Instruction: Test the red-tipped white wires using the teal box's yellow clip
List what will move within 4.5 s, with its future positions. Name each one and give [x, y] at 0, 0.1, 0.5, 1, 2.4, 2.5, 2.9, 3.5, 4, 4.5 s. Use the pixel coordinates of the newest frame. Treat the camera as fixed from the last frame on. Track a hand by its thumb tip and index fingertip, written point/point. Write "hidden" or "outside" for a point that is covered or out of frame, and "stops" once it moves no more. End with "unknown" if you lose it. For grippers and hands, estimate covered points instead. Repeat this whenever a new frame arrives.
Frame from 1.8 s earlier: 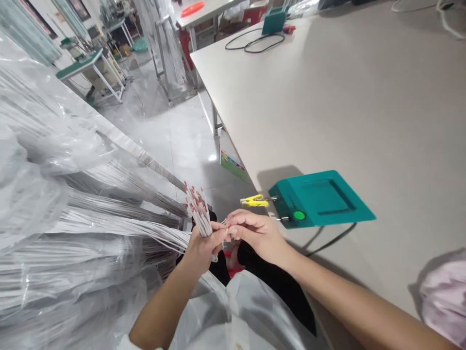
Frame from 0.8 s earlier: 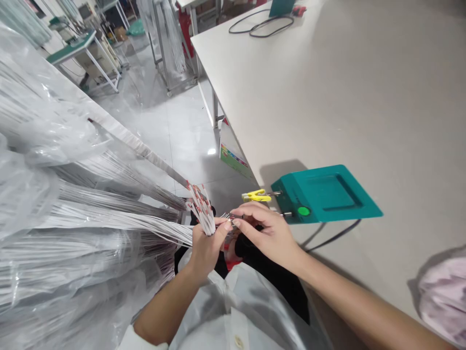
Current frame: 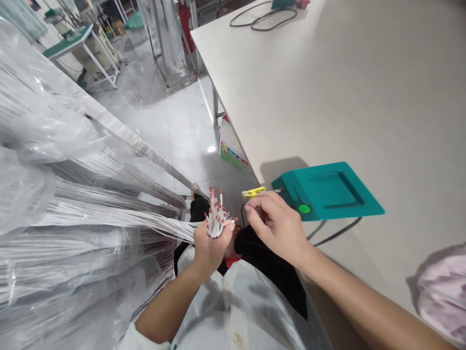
bundle of red-tipped white wires: [215, 223] [215, 223] [213, 223] [218, 225] [216, 223] [217, 223] [220, 225] [210, 219] [216, 222] [202, 219]
left hand: [230, 225]/[233, 224] [230, 224]/[234, 224] [230, 225]/[235, 227] [231, 226]/[232, 227] [231, 228]/[234, 226] [232, 228]/[234, 226] [233, 230]/[234, 228] [229, 224]/[232, 230] [233, 230]/[235, 235] [226, 224]/[231, 231]
right hand: [251, 208]/[248, 209] [252, 212]/[246, 211] [244, 223]/[239, 220] [244, 222]/[240, 221] [246, 219]/[243, 218] [245, 220]/[243, 222] [242, 225]/[241, 228] [246, 229]/[242, 230] [237, 232]/[227, 233] [232, 221]/[224, 222]

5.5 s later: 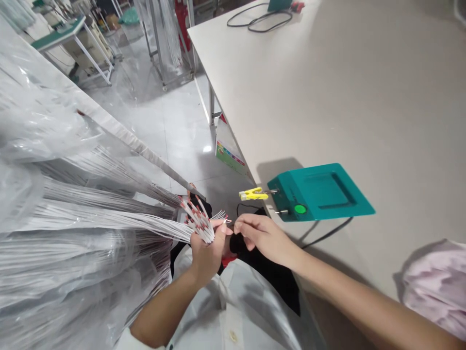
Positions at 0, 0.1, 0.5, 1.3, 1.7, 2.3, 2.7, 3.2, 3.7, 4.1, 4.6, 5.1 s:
bundle of red-tipped white wires: [204, 229] [205, 229] [218, 227] [223, 196] [227, 197] [217, 202] [211, 211] [206, 211] [221, 214] [194, 205] [214, 216] [223, 219]
left hand: [225, 226]/[226, 227] [225, 225]/[225, 226] [234, 230]/[227, 212] [246, 200]/[236, 188] [244, 204]/[241, 191] [235, 205]/[231, 192] [236, 221]/[237, 201] [227, 215]/[224, 201] [238, 222]/[232, 237] [214, 203]/[220, 206] [230, 218]/[233, 216] [233, 222]/[233, 224]
right hand: [232, 225]/[235, 232] [235, 219]/[232, 223] [242, 226]/[240, 232] [263, 190]/[269, 195] [262, 194]/[262, 189] [253, 201]/[249, 186] [236, 216]/[233, 222] [239, 218]/[233, 209] [232, 212]/[232, 220] [244, 217]/[241, 225] [240, 221]/[233, 221] [239, 221]/[236, 222]

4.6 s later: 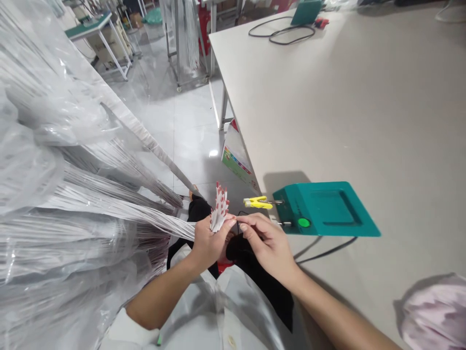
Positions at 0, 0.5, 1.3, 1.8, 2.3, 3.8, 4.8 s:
bundle of red-tipped white wires: [217, 218] [225, 221] [214, 217] [216, 217] [206, 212] [215, 219] [217, 227]
left hand: [234, 221]/[236, 220] [236, 226]/[235, 228] [235, 224]/[237, 224] [237, 224]/[238, 228] [230, 221]/[228, 225] [238, 223]/[242, 231] [238, 229]/[231, 213]
right hand: [243, 225]/[236, 225] [242, 225]/[239, 226] [242, 216]/[240, 223] [247, 223]/[239, 217] [237, 219]/[232, 220] [245, 223]/[239, 220] [244, 223]/[239, 229]

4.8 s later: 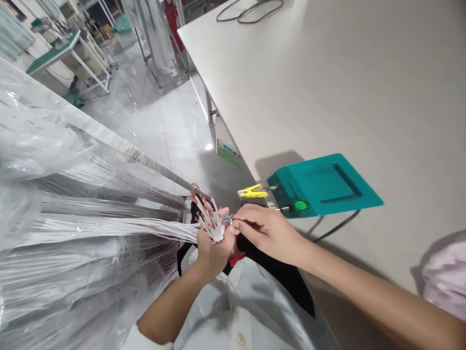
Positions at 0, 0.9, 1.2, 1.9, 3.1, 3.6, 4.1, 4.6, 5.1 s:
bundle of red-tipped white wires: [214, 227] [217, 197] [221, 195] [221, 197] [204, 211] [216, 213] [212, 212] [217, 216] [208, 216]
left hand: [234, 227]/[226, 211] [238, 200]/[231, 188] [240, 198]/[234, 186] [242, 201]/[235, 189] [225, 212]/[223, 200] [236, 220]/[237, 228] [231, 212]/[234, 209] [228, 217]/[230, 216] [224, 216]/[229, 223]
right hand: [239, 220]/[235, 227] [262, 191]/[263, 192] [264, 189]/[266, 194] [259, 198]/[251, 182] [241, 214]/[236, 207] [235, 213]/[239, 225] [235, 218]/[231, 222] [240, 213]/[233, 214] [231, 211]/[231, 218]

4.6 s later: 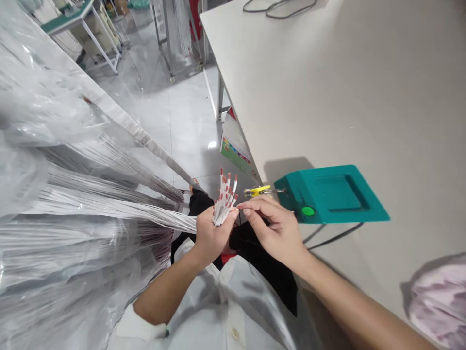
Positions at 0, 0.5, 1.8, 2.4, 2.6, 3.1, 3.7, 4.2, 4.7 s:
bundle of red-tipped white wires: [222, 210] [214, 209] [217, 212] [206, 212] [205, 211] [215, 212] [218, 213] [213, 211] [214, 212]
left hand: [234, 212]/[236, 212] [231, 210]/[234, 218] [235, 218]/[235, 231] [229, 217]/[233, 219] [227, 215]/[232, 219] [229, 213]/[233, 221] [232, 216]/[235, 215] [232, 214]/[235, 220] [233, 216]/[236, 223]
right hand: [248, 210]/[240, 210] [238, 207]/[236, 214] [239, 217]/[234, 221] [233, 209]/[230, 210] [233, 210]/[229, 211] [240, 218]/[234, 216] [236, 212]/[234, 208] [238, 212]/[236, 211] [241, 215]/[240, 212]

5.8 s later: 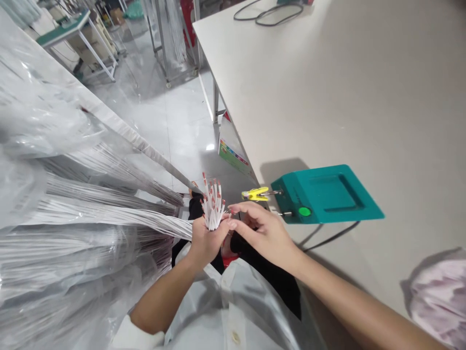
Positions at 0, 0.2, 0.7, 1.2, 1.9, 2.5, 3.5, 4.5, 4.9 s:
bundle of red-tipped white wires: [213, 215] [211, 218] [210, 222] [212, 221] [224, 220] [223, 197] [231, 197] [225, 198] [232, 197]
left hand: [231, 220]/[234, 220] [231, 222]/[235, 230] [226, 223]/[229, 224] [229, 222]/[233, 224] [236, 226]/[233, 211] [244, 202]/[236, 190] [244, 206]/[242, 195] [241, 206]/[236, 192] [243, 206]/[240, 196]
right hand: [235, 219]/[232, 212] [235, 217]/[228, 219] [232, 222]/[237, 234] [235, 220]/[231, 223] [242, 220]/[240, 226] [271, 192]/[265, 193] [261, 199]/[255, 184] [269, 196]/[257, 190] [266, 193]/[269, 198]

